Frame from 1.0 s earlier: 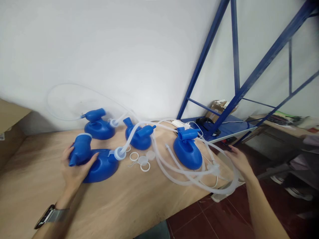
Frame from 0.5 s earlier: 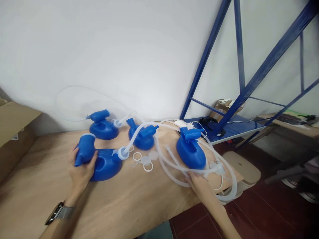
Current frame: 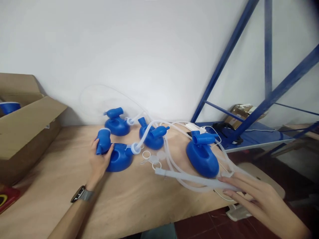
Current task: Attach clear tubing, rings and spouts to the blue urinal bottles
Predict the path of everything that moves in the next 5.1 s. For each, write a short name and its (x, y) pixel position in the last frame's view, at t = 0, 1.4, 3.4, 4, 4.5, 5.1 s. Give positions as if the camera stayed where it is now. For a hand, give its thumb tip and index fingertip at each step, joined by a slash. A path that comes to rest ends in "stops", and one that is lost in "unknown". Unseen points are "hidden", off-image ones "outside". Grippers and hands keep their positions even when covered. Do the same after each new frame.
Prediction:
blue urinal bottle: (117, 155) (115, 165) (119, 173) (120, 169) stops
clear corrugated tube: (227, 161) (216, 182) (212, 177) (220, 180) (217, 173) (214, 166)
left hand: (112, 144)/(99, 137) (117, 160)/(115, 150) (125, 159)/(127, 151) (115, 168)/(121, 146) (117, 164)/(115, 155) (118, 166)/(114, 157)
right hand: (225, 193)/(216, 180) (142, 175)/(136, 161) (131, 157)/(129, 156) (132, 166)/(137, 162) (133, 165)/(141, 163) (132, 168)/(139, 164)

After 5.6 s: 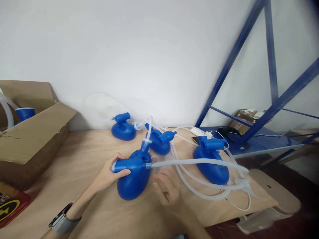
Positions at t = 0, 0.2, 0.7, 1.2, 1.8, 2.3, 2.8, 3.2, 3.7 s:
clear corrugated tube: (229, 165) (230, 165) (227, 165) (224, 161) (224, 169) (224, 168) (226, 172) (224, 162) (228, 166)
right hand: (153, 176)/(149, 172) (156, 170)/(149, 168) (151, 168)/(146, 175) (150, 165)/(151, 179) (151, 161)/(153, 175) (153, 163)/(150, 176) (152, 167)/(150, 177) (182, 167)/(178, 159) (248, 162)/(251, 158)

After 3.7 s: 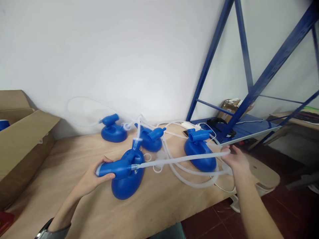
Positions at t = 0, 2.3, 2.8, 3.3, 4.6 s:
blue urinal bottle: (127, 175) (83, 176) (75, 168) (71, 164) (70, 155)
clear corrugated tube: (214, 155) (95, 159) (90, 153) (21, 126) (108, 164)
right hand: (231, 148)/(233, 144) (87, 214)/(94, 174) (92, 168)/(93, 152) (41, 144)/(29, 131) (201, 151)/(207, 145)

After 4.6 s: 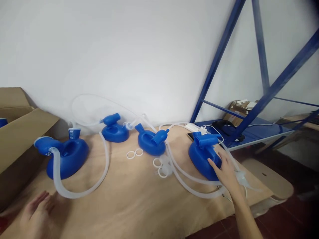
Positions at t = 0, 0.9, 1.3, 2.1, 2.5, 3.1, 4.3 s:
blue urinal bottle: (205, 157) (190, 174) (158, 175) (119, 184) (141, 186) (141, 186) (137, 187)
white plastic ring: (131, 155) (131, 155) (131, 155) hidden hidden hidden (113, 167)
left hand: (54, 197)/(48, 198) (162, 178)/(164, 170) (151, 189)/(156, 181) (104, 208)/(98, 189) (120, 167)/(123, 162) unknown
right hand: (208, 157)/(215, 150) (198, 173)/(202, 164) (168, 173)/(171, 166) (126, 187)/(128, 173) (147, 186)/(154, 166) (129, 169)/(130, 148) (143, 175)/(147, 152)

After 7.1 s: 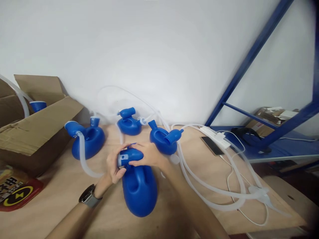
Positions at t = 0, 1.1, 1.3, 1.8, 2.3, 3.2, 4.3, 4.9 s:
blue urinal bottle: (140, 183) (145, 188) (145, 188) (144, 190) (140, 190) (140, 193) (133, 185) (127, 191)
translucent cap with strap: (120, 159) (124, 159) (125, 164) (123, 163) (122, 160) (121, 159) (116, 163) (112, 160)
clear tube with cap connector: (197, 180) (197, 180) (197, 180) (197, 180) (197, 180) (197, 180) (197, 180) (207, 183)
left hand: (126, 166)/(126, 145) (123, 158)/(126, 152) (127, 165)/(129, 158) (128, 177)/(126, 175) (125, 172)/(124, 170) (128, 175)/(128, 170) (136, 189)/(113, 167) (125, 192)/(102, 172)
right hand: (128, 164)/(129, 146) (130, 167)/(131, 151) (131, 166)/(132, 152) (130, 166)/(132, 150) (130, 164)/(134, 148) (127, 163)/(135, 149) (245, 183)/(263, 190) (278, 176)/(305, 178)

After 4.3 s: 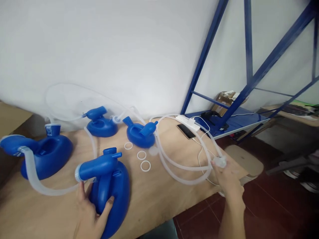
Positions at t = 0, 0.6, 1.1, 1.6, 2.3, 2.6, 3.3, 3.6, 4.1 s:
blue urinal bottle: (109, 189) (101, 198) (93, 196) (88, 201) (89, 200) (89, 199) stops
translucent cap with strap: (78, 173) (75, 172) (75, 164) (85, 161) (88, 160) (88, 160) (92, 160) stops
clear tube with cap connector: (175, 165) (179, 165) (178, 163) (175, 141) (164, 144) (161, 146) (171, 148) (178, 151) (180, 151)
left hand: (112, 193)/(81, 178) (99, 199)/(64, 188) (76, 202)/(68, 173) (67, 204)/(73, 175) (70, 201)/(74, 175) (70, 201)/(74, 175) (73, 201)/(80, 175) stops
right hand: (208, 157)/(221, 158) (228, 145)/(244, 142) (158, 135)/(153, 124) (117, 149)/(125, 150) (107, 160)/(117, 162) (109, 187)/(107, 161) (143, 168)/(135, 151) (147, 181)/(144, 170) (136, 164)/(136, 165)

